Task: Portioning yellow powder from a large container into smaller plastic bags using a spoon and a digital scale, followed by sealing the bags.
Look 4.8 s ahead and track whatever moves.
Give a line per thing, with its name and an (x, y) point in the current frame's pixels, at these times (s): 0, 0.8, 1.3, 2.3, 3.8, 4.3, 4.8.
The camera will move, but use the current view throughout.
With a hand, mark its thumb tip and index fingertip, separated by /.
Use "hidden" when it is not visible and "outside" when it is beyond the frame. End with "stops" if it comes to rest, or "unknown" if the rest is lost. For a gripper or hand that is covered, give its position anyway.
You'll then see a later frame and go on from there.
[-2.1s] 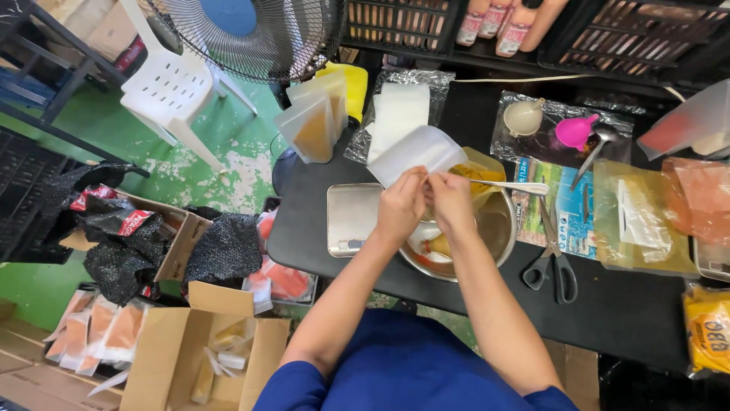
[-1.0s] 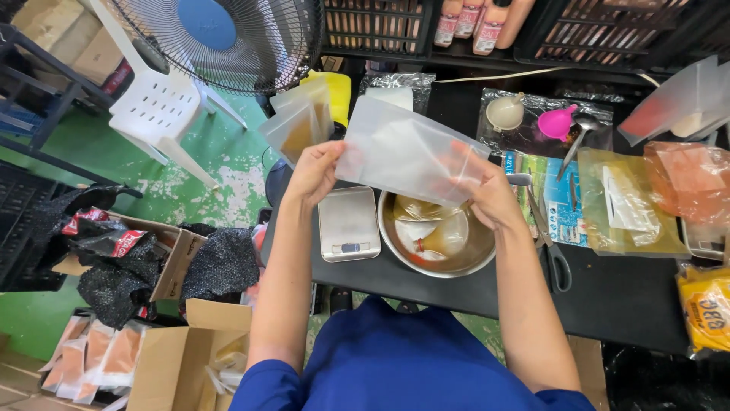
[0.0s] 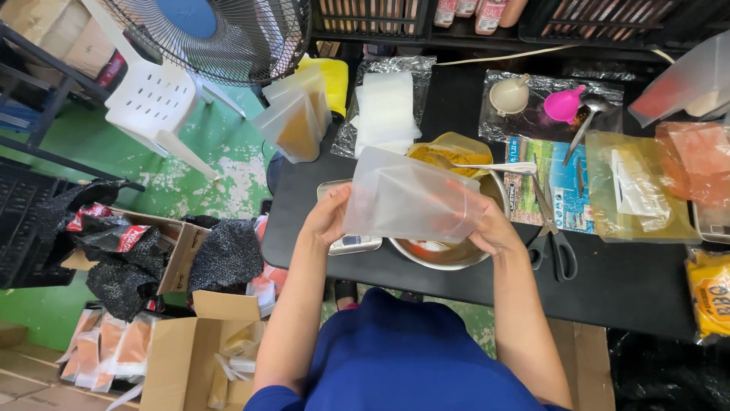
translucent plastic pouch: (413, 198) (406, 197) (395, 196) (380, 212) (359, 221) (364, 203) (379, 202)
clear plastic funnel: (438, 242) (438, 242) (438, 242) (444, 226) (370, 174) (379, 170) (397, 169)
left hand: (350, 187)/(365, 187) (349, 181)/(357, 181) (327, 182)/(334, 189) (386, 240)/(377, 185) (383, 227)/(347, 166) (381, 222)/(353, 161) (392, 221)/(374, 161)
right hand: (455, 216)/(451, 182) (437, 219)/(441, 186) (430, 219)/(435, 183) (446, 242)/(446, 238) (506, 182)/(494, 183) (557, 182)/(537, 180) (590, 178)/(570, 175)

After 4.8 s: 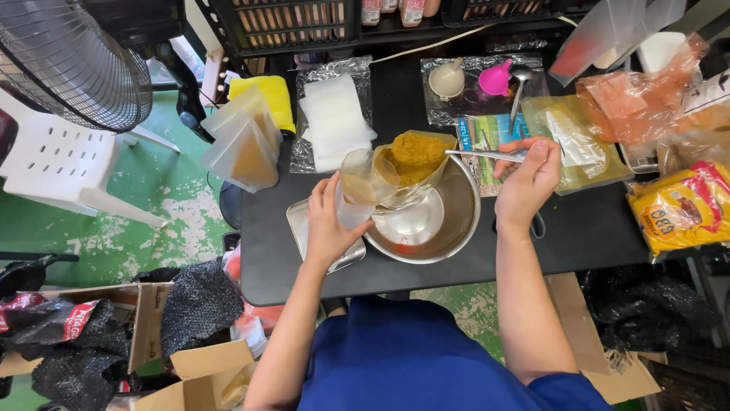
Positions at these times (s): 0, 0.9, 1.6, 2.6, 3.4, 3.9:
translucent plastic pouch: (354, 211) (345, 226) (341, 223) (346, 215) (356, 223) (347, 233)
clear plastic funnel: (367, 176) (350, 190) (343, 187) (356, 181) (365, 187) (353, 198)
long metal spoon: (468, 153) (406, 193) (435, 178) (462, 164) (417, 198) (396, 211)
left hand: (372, 227)/(339, 172) (366, 219)/(318, 185) (360, 216)/(314, 187) (363, 219)/(326, 182) (376, 217)/(333, 183) (367, 223)/(320, 196)
right hand: (547, 144)/(528, 145) (470, 190)/(449, 197) (518, 221)/(493, 216) (532, 159)/(514, 162) (483, 211)/(464, 215) (438, 242)/(427, 238)

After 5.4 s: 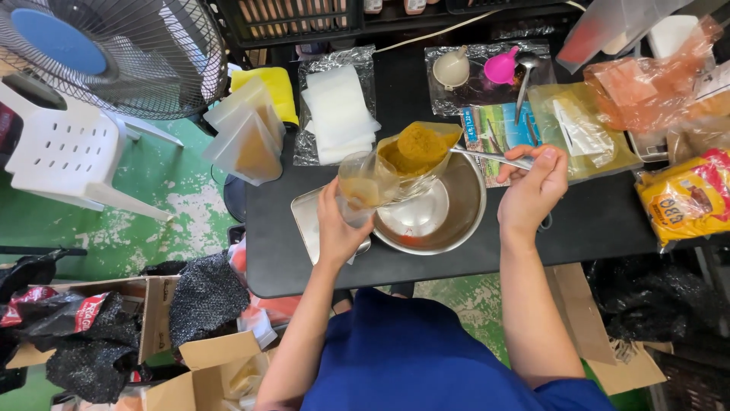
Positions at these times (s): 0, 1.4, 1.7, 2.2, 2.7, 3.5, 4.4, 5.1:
translucent plastic pouch: (356, 213) (342, 220) (337, 216) (325, 223) (327, 214) (360, 208) (341, 213) (319, 222)
clear plastic funnel: (366, 179) (346, 183) (342, 181) (322, 189) (331, 176) (373, 170) (351, 175) (322, 190)
long metal spoon: (470, 153) (385, 201) (404, 204) (455, 154) (448, 170) (436, 167) (387, 200) (384, 191)
left hand: (372, 219)/(338, 176) (361, 213)/(313, 180) (356, 211)/(308, 178) (343, 216)/(295, 188) (347, 215)/(306, 184) (376, 215)/(340, 171) (361, 208)/(316, 173) (346, 217)/(286, 175)
right hand: (555, 153)/(535, 155) (419, 223)/(410, 224) (480, 228)/(461, 224) (478, 171)/(472, 175) (514, 171)/(496, 173) (521, 163)/(498, 168) (434, 214)/(424, 220) (455, 249)/(436, 237)

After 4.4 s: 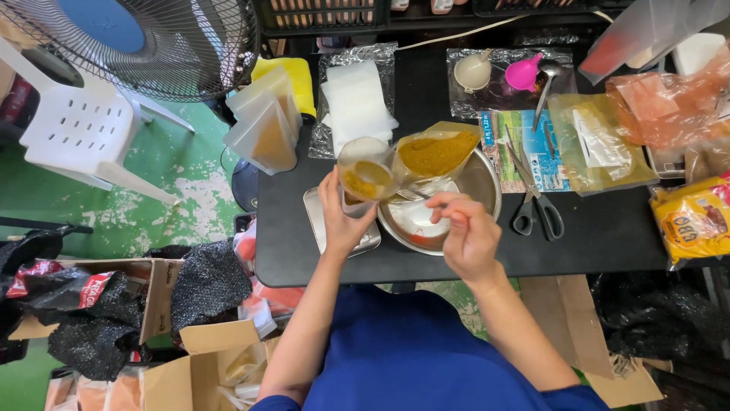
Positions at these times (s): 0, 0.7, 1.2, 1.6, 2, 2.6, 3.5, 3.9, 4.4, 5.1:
translucent plastic pouch: (356, 207) (334, 213) (346, 213) (346, 209) (361, 206) (356, 211) (335, 210) stops
clear plastic funnel: (368, 169) (339, 182) (338, 182) (348, 178) (372, 175) (363, 179) (342, 180) (338, 174) (338, 177) (339, 180)
long metal spoon: (408, 194) (407, 185) (441, 174) (475, 167) (493, 168) (405, 193) (378, 200) (372, 196) (491, 152) (468, 168)
left hand: (376, 203)/(334, 164) (361, 211)/(305, 165) (376, 222)/(306, 171) (365, 208)/(314, 164) (381, 208)/(336, 159) (378, 211)/(326, 162) (363, 210)/(290, 148) (360, 207)/(283, 139) (355, 207)/(286, 148) (360, 214)/(282, 151)
right hand: (456, 211)/(444, 217) (476, 247)/(455, 235) (475, 170)/(463, 179) (545, 173)/(529, 173) (574, 177)/(557, 178) (452, 194)/(439, 203) (413, 227)/(406, 227) (414, 240)/(404, 230) (553, 178)/(537, 178) (531, 170)/(514, 170)

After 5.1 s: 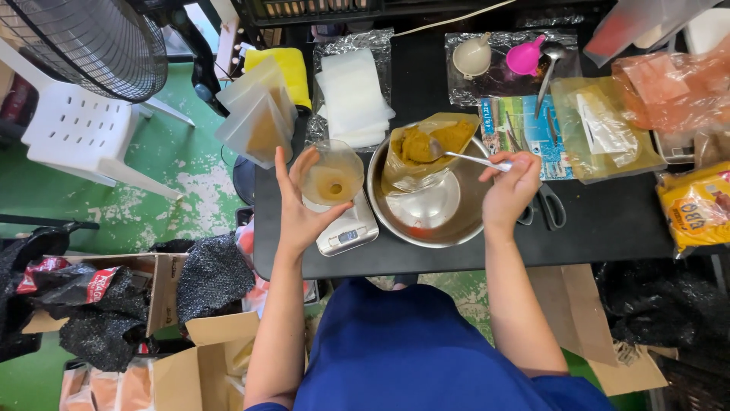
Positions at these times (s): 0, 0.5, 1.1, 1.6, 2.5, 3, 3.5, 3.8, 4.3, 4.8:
long metal spoon: (465, 158) (490, 152) (366, 188) (353, 193) (445, 156) (478, 155) (439, 154) (373, 185) (374, 181) (380, 177)
left hand: (354, 207)/(273, 146) (358, 205)/(277, 144) (356, 204)/(281, 141) (354, 202)/(280, 140) (353, 204)/(272, 147) (351, 204)/(270, 147) (355, 204)/(279, 144) (358, 205)/(287, 143) (355, 205)/(277, 144) (356, 203)/(282, 164)
right hand: (530, 159)/(513, 159) (574, 153)/(555, 156) (399, 222)/(392, 221) (388, 236)/(380, 230) (494, 154)/(477, 160) (552, 161)/(536, 162) (543, 149)/(521, 154) (426, 190)/(413, 198) (435, 181)/(420, 188) (438, 179)/(422, 183)

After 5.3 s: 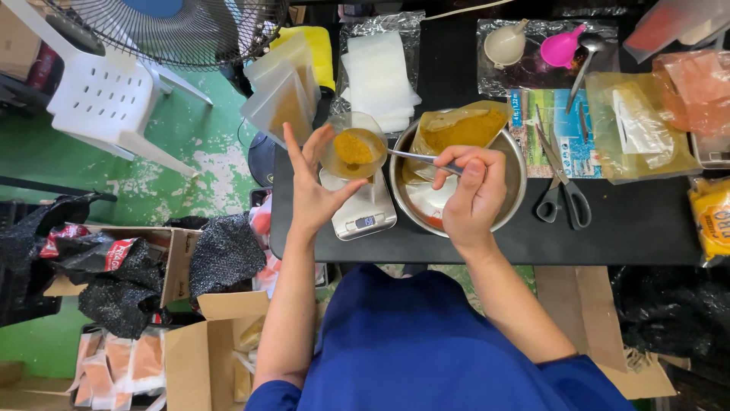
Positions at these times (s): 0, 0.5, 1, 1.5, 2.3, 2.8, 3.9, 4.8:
long metal spoon: (404, 154) (409, 154) (400, 166) (406, 159) (405, 156) (385, 174) (502, 138) (501, 147)
right hand: (479, 160)/(459, 165) (485, 161)/(465, 166) (468, 169)/(450, 176) (478, 169)/(457, 174) (480, 169)/(461, 173) (423, 215)/(415, 204) (543, 150)/(527, 152) (579, 158)/(562, 156)

